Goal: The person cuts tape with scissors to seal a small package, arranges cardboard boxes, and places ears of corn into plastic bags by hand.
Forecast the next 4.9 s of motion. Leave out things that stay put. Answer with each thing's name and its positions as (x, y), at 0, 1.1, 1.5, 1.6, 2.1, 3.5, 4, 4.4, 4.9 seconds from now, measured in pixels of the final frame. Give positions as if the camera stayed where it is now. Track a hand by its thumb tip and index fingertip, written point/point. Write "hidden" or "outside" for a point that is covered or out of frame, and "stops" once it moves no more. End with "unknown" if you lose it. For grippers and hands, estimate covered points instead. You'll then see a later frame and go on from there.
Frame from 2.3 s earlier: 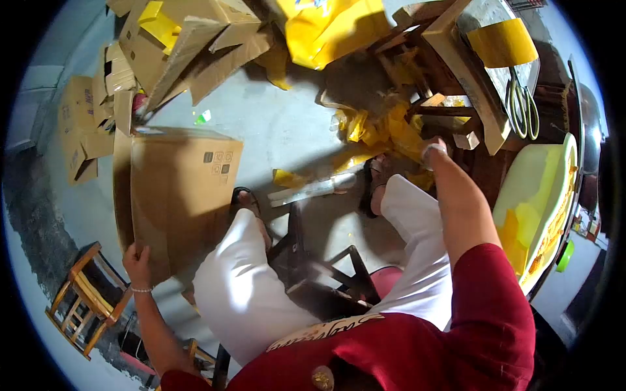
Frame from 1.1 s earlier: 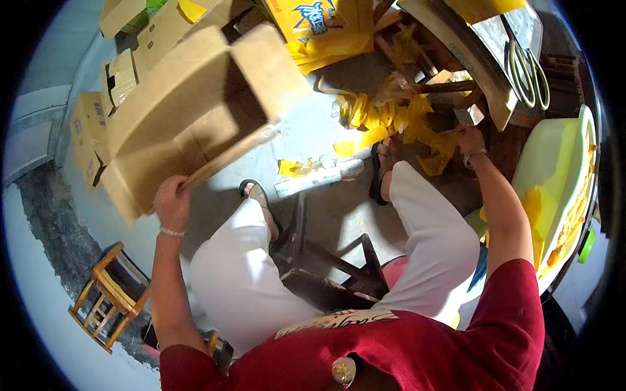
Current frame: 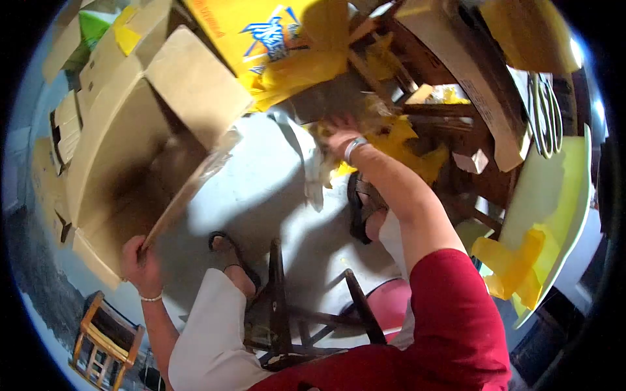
open brown cardboard box: (152, 156) (154, 158) (149, 159) (150, 157) (147, 161) (190, 261) (205, 197) (202, 195) (206, 182)
bunch of crumpled yellow tape scraps: (386, 142) (423, 172) (429, 170) stops
strip of whitish used tape: (313, 171) (390, 146) (384, 147) (384, 147) (384, 147) hidden hidden hidden hidden
flat strip of yellow tape: (344, 169) (344, 169) (343, 152) (353, 155) (406, 172) (391, 160) stops
left hand: (148, 246)/(142, 240) (147, 246)/(143, 240) (149, 245)/(145, 240) (149, 245)/(145, 239) (149, 235)/(143, 225) (208, 315)/(207, 305) (214, 255)/(217, 247) (225, 253)/(220, 242) (242, 163)/(239, 155)
right hand: (336, 153)/(326, 140) (433, 167)/(436, 163) (340, 167)/(342, 152) (339, 168)/(339, 161) (434, 162)/(433, 164) (321, 248)/(322, 226) (398, 295)/(396, 268) (455, 352)/(461, 346) (461, 331)/(462, 328)

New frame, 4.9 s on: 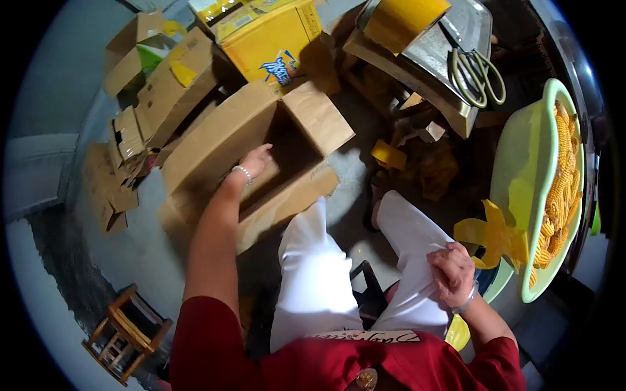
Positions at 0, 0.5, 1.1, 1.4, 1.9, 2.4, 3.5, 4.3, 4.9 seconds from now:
roll of yellow packing tape: (406, 20) (406, 20) (406, 20) (406, 20) (406, 20) (406, 20) (406, 20) (448, 23) (558, 198)
small scrap of clear tape: hidden hidden (274, 158) (419, 255) (473, 231) hidden hidden hidden hidden
left hand: (271, 157)/(269, 154) (286, 163)/(284, 156) (273, 171)/(270, 159) (407, 265)/(412, 261) (431, 262)/(435, 245) (439, 227)/(441, 217) (484, 155)/(482, 133) (460, 17)/(438, 26) (572, 243)/(555, 225)
right hand: (438, 270)/(435, 261) (448, 263)/(443, 251) (433, 228)/(435, 208) (405, 270)/(415, 239) (479, 233)/(479, 224) (483, 245)/(483, 235) (464, 341)/(464, 340) (489, 322)/(491, 321) (545, 314)/(559, 308)

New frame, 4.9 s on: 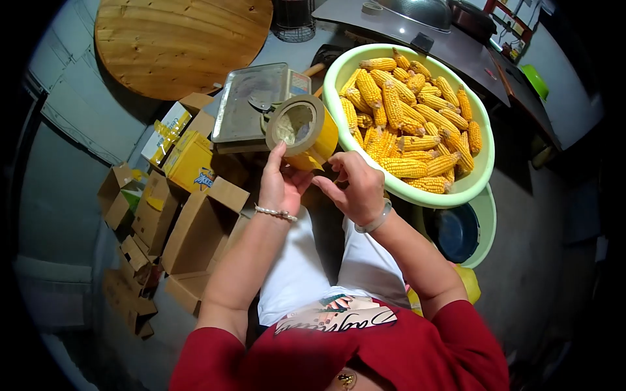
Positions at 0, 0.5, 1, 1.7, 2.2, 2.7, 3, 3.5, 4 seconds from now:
roll of yellow packing tape: (301, 132) (332, 136) (335, 143) (346, 142) (348, 147) (378, 137) (394, 68) (368, 64) (369, 65)
left hand: (280, 143)/(291, 146) (317, 153)/(322, 155) (323, 161)/(330, 164) (341, 162)/(341, 165) (347, 166)/(342, 166) (359, 146)/(354, 139) (334, 144)/(332, 138) (276, 131)/(276, 139) (273, 134)/(278, 139)
right hand: (319, 181)/(333, 168) (353, 175)/(351, 179) (353, 182)/(361, 187) (368, 187)/(377, 185) (394, 180)/(396, 168) (401, 168)/(398, 148) (398, 96)/(405, 84) (373, 70)/(369, 57) (410, 110)/(405, 103)

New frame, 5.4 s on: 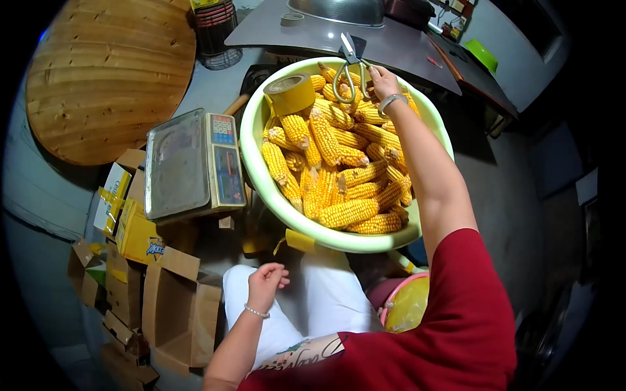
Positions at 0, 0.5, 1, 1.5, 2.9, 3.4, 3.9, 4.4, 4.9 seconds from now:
scissors with olive-green handles: (350, 70) (328, 77) (331, 81) stops
stuffed yellow plastic bag: (409, 305) (409, 305) (409, 305) (425, 313) (470, 232) (433, 222) (444, 218) (438, 216) (434, 223)
left hand: (279, 267)/(282, 264) (280, 262)/(283, 258) (281, 264)/(283, 267) (296, 268)/(296, 274) (315, 286)/(314, 287) (318, 287)/(313, 286) (313, 288)/(308, 285) (311, 289)/(306, 285) (317, 286)/(312, 283)
right hand: (369, 67)/(365, 68) (334, 76)/(339, 77) (459, 182)/(454, 177) (443, 322)/(463, 308) (500, 254)/(497, 248) (452, 246)/(451, 245) (439, 242)/(449, 228) (414, 227)/(415, 221) (446, 265)/(445, 258)

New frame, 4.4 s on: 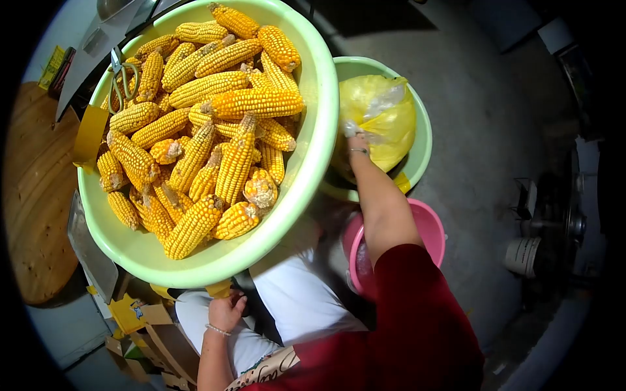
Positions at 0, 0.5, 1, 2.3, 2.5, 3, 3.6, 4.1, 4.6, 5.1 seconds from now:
stuffed yellow plastic bag: (375, 122) (365, 140) (365, 140) (365, 140) (365, 140) (365, 140) (365, 140) (374, 127) (376, 122) (360, 171)
crumpled clear plastic bag: (363, 259) (363, 259) (363, 259) (369, 249) (402, 234) (414, 303) (435, 179) (378, 125) (385, 116) (378, 128)
left hand: (244, 298)/(239, 294) (244, 295)/(240, 292) (237, 299)/(233, 297) (246, 293)/(244, 291) (305, 313)/(308, 307) (394, 274)/(390, 240) (406, 232)/(396, 197) (369, 162)/(365, 152) (376, 169)/(377, 159) (272, 308)/(273, 299)
right hand: (346, 152)/(347, 142) (406, 194)/(401, 185) (387, 227)/(397, 222) (367, 253)/(367, 251) (400, 241)/(399, 239) (394, 247)/(397, 228) (437, 173)/(437, 149) (385, 128)/(381, 114) (356, 127)/(361, 128) (375, 127)/(377, 119)

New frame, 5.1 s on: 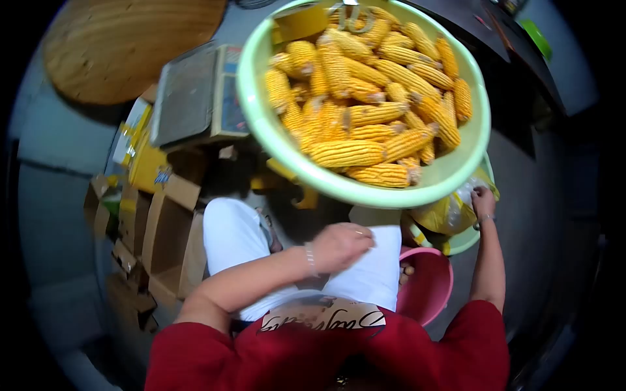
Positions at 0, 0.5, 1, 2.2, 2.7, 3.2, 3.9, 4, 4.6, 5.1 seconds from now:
crumpled clear plastic bag: (469, 191) (469, 191) (469, 191) (469, 191) (469, 191) (469, 191) (469, 191) (470, 191) (471, 194) (488, 192)
left hand: (364, 251)/(371, 244) (213, 303)/(215, 306) (227, 296)/(232, 298) unknown
right hand: (470, 192)/(472, 189) (353, 270)/(354, 270) (336, 274)/(338, 275) (353, 255)/(353, 247) unknown

